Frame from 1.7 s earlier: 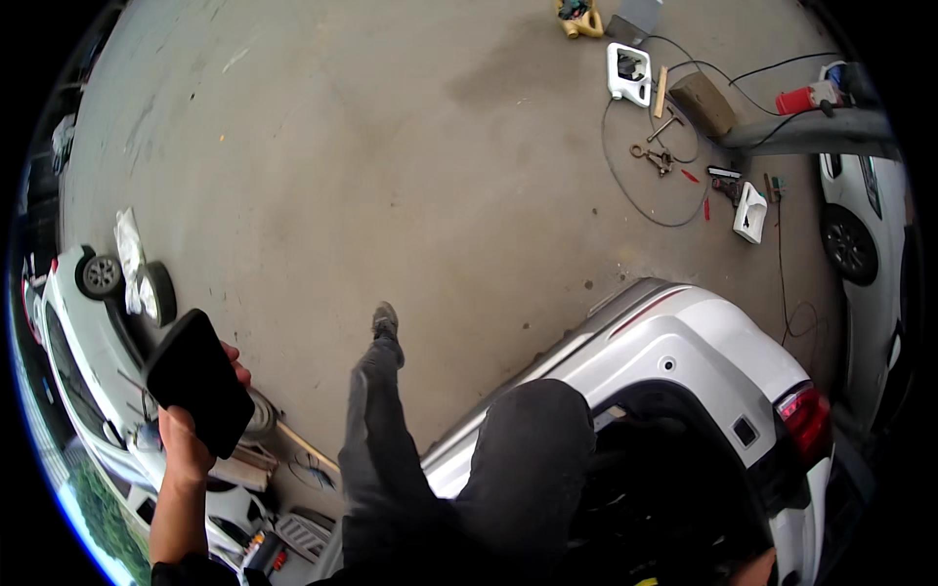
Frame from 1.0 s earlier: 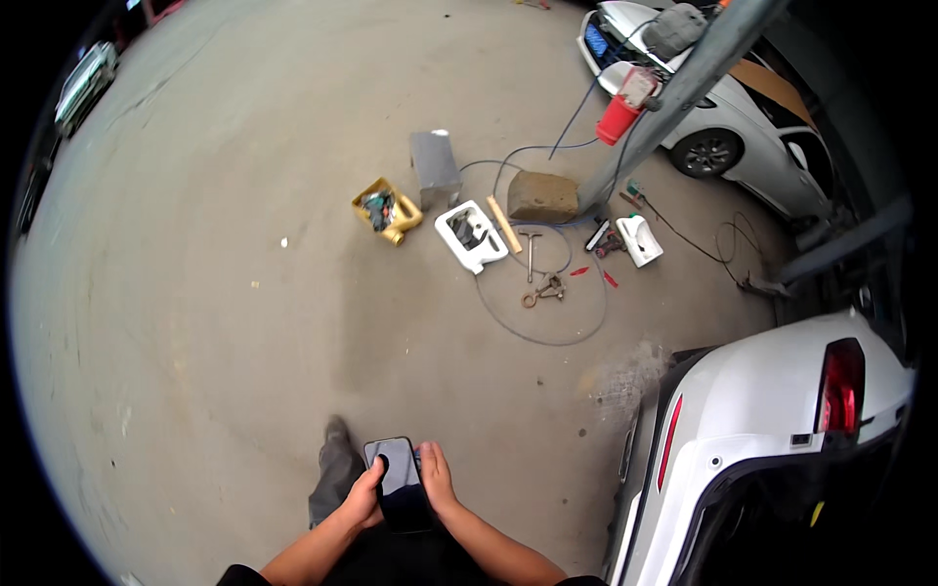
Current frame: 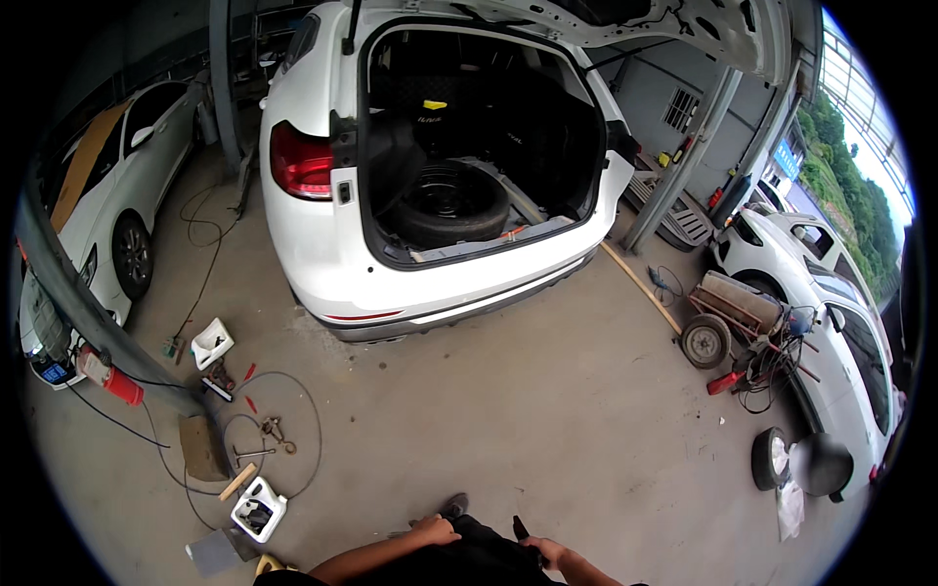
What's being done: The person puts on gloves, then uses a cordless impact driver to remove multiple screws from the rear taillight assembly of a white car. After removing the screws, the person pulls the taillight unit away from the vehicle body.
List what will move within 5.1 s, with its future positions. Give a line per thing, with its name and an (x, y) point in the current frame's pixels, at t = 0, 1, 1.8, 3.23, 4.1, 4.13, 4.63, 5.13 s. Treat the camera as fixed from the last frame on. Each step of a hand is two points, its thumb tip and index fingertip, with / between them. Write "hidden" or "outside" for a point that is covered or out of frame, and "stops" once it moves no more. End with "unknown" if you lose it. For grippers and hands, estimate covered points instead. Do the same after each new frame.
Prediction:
black smartphone: (525, 536) (590, 487) hidden hidden hidden hidden hidden hidden
left hand: (459, 538)/(450, 536) (584, 524)/(591, 524) (659, 350)/(654, 346) (545, 329)/(543, 337) (515, 316)/(510, 325) (507, 320)/(503, 330) (459, 327)/(455, 335) (511, 288)/(506, 292)
right hand: (520, 541)/(515, 548) (607, 503)/(605, 508) (662, 369)/(664, 357) (633, 362)/(632, 367) (544, 250)/(547, 250) (545, 249)/(548, 249) (557, 242)/(559, 249) (576, 217)/(576, 216)

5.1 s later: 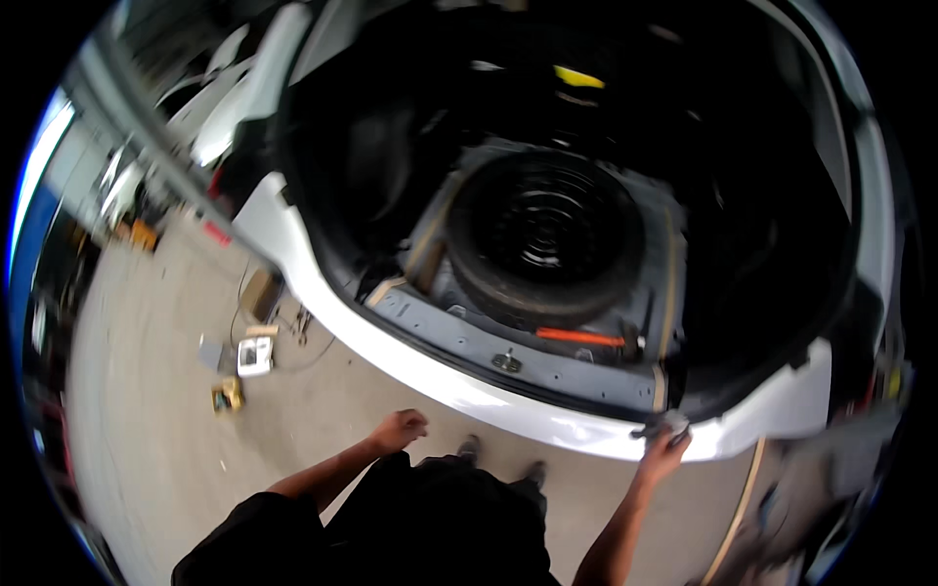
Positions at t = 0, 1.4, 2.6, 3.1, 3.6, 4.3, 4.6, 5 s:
left hand: (420, 428)/(422, 425) (211, 446)/(219, 436) (175, 330)/(174, 323) (174, 322)/(173, 323) (177, 324)/(175, 318) (181, 329)/(183, 328) (180, 334)/(179, 337) (185, 348)/(186, 344)
right hand: (664, 427)/(671, 423) (238, 418)/(238, 420) (179, 321)/(184, 323) (179, 317)/(185, 315) stops

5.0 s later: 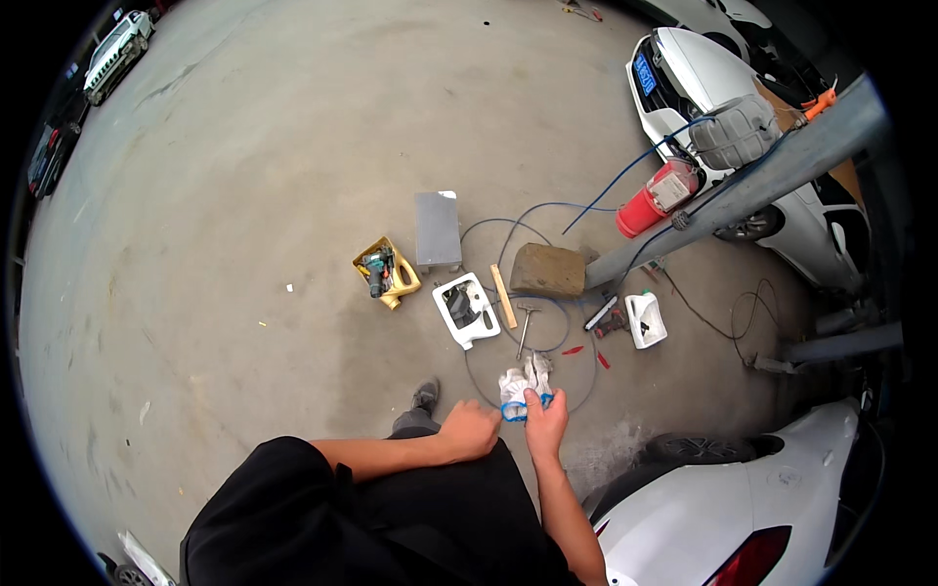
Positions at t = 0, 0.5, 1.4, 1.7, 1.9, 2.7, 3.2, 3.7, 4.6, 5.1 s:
left hand: (485, 435)/(492, 425) (487, 430)/(498, 407) (486, 374)/(495, 360) (514, 360)/(521, 343) (509, 334)/(521, 334) (528, 302)/(526, 305) (572, 437)/(565, 427) (586, 452)/(571, 447) (616, 391)/(604, 392) (652, 366)/(643, 367)
right hand: (529, 390)/(542, 393) (509, 389)/(525, 388) (496, 394)/(509, 397) (485, 390)/(500, 394) (478, 381)/(492, 384) (553, 388)/(554, 393) (583, 464)/(592, 463) (569, 480)/(583, 468) (620, 382)/(617, 358) (609, 330)/(597, 328)

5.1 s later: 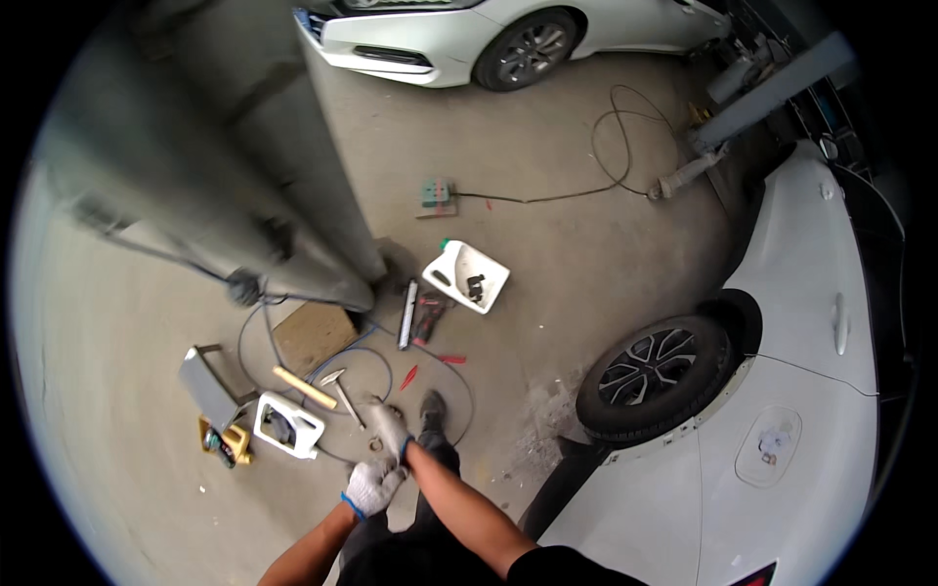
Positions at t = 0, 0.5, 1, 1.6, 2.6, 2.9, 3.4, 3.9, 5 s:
white cut-open jug with green cap: (467, 275) (467, 275) (486, 297) (343, 442) (175, 471) (168, 459) (221, 478) (267, 498) (270, 498)
teal cordless impact driver: (218, 445) (218, 445) (218, 445) (218, 445) (217, 436) (215, 449) (316, 506) (353, 538) (376, 533)
black plastic trim piece: (279, 430) (279, 430) (279, 430) (279, 430) (279, 430) (279, 430) (279, 430) (279, 430) (280, 454)
left hand: (401, 469)/(396, 470) (467, 432)/(464, 445) (463, 440)/(462, 453) (309, 479)/(303, 470) (173, 486)/(165, 498) (165, 472)/(157, 481) (212, 470)/(192, 449) (268, 486)/(260, 459) (280, 457)/(277, 435)
right hand: (367, 404)/(355, 408) (466, 332)/(477, 323) (492, 338)/(498, 341) (396, 478)/(405, 476) (223, 454)/(223, 435) (221, 463)/(218, 447) (311, 519)/(317, 514) (346, 545)/(350, 544) (371, 534)/(374, 535)

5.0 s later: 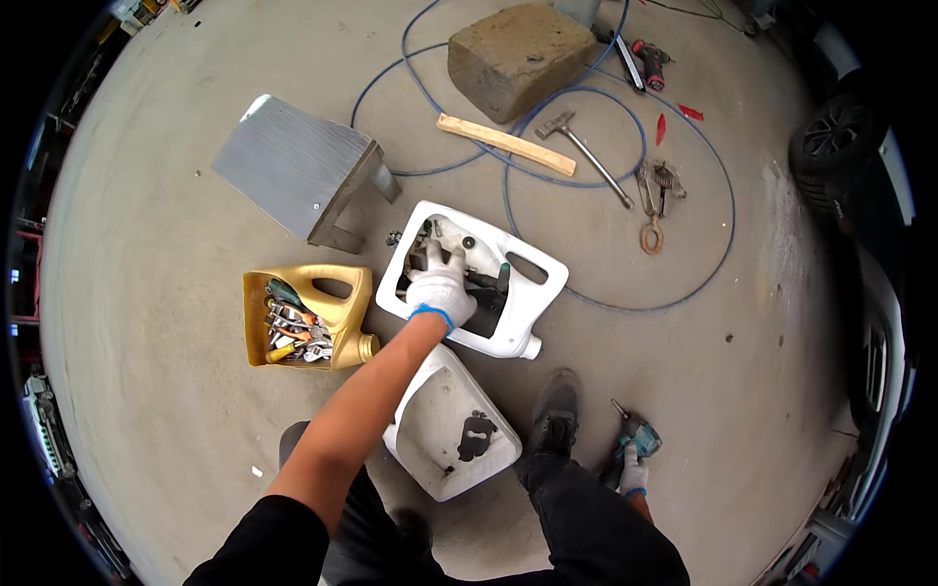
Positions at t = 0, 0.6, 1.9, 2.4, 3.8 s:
teal cordless impact driver: (635, 441) (637, 440) (635, 441) (634, 438) (580, 417)
black plastic trim piece: (466, 289) (471, 307) (468, 303) (416, 262) (440, 286)
left hand: (465, 299)/(452, 249) (464, 281)/(454, 250) (464, 293)/(460, 283) (472, 260)/(468, 253) (502, 400)/(503, 410)
right hand: (632, 445)/(627, 450) (632, 444)/(625, 450) (620, 448)/(623, 452) (618, 449)/(623, 454) (572, 452)/(586, 432)

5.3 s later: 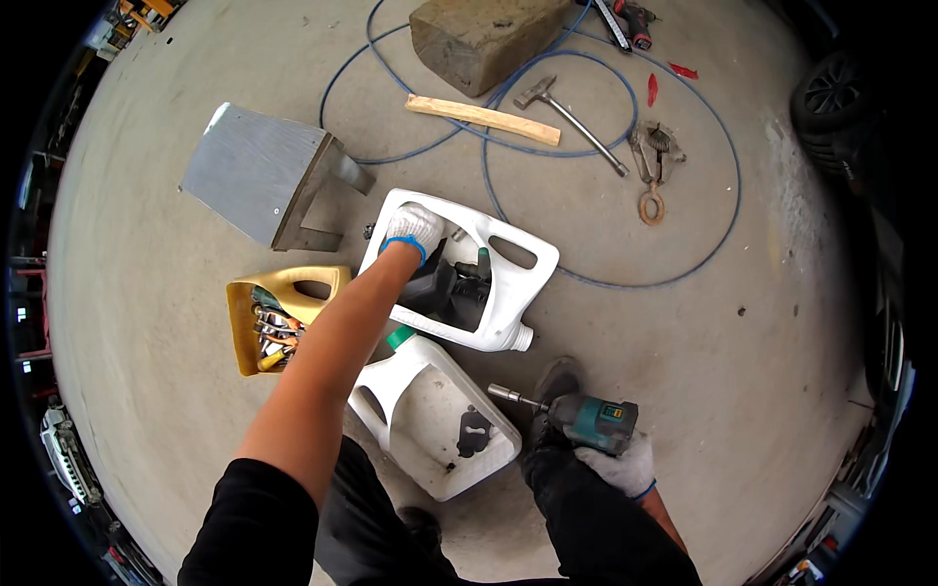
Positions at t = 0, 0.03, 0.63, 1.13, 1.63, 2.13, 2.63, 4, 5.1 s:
white cut-open jug with green cap: (435, 416) (435, 416) (438, 415) (397, 453) outside hidden hidden hidden hidden
teal cordless impact driver: (596, 426) (596, 426) (631, 426) (730, 455) hidden hidden hidden hidden hidden
silver metal socket: (503, 393) (502, 392) (524, 391) (622, 380) hidden hidden hidden hidden hidden
left hand: (431, 224)/(427, 221) (431, 225)/(426, 222) (390, 378)/(383, 369) (343, 398)/(332, 394) outside/(199, 541) unknown
right hand: (581, 452)/(590, 429) (581, 452)/(590, 430) (610, 452)/(621, 418) (715, 481)/(714, 451) unknown

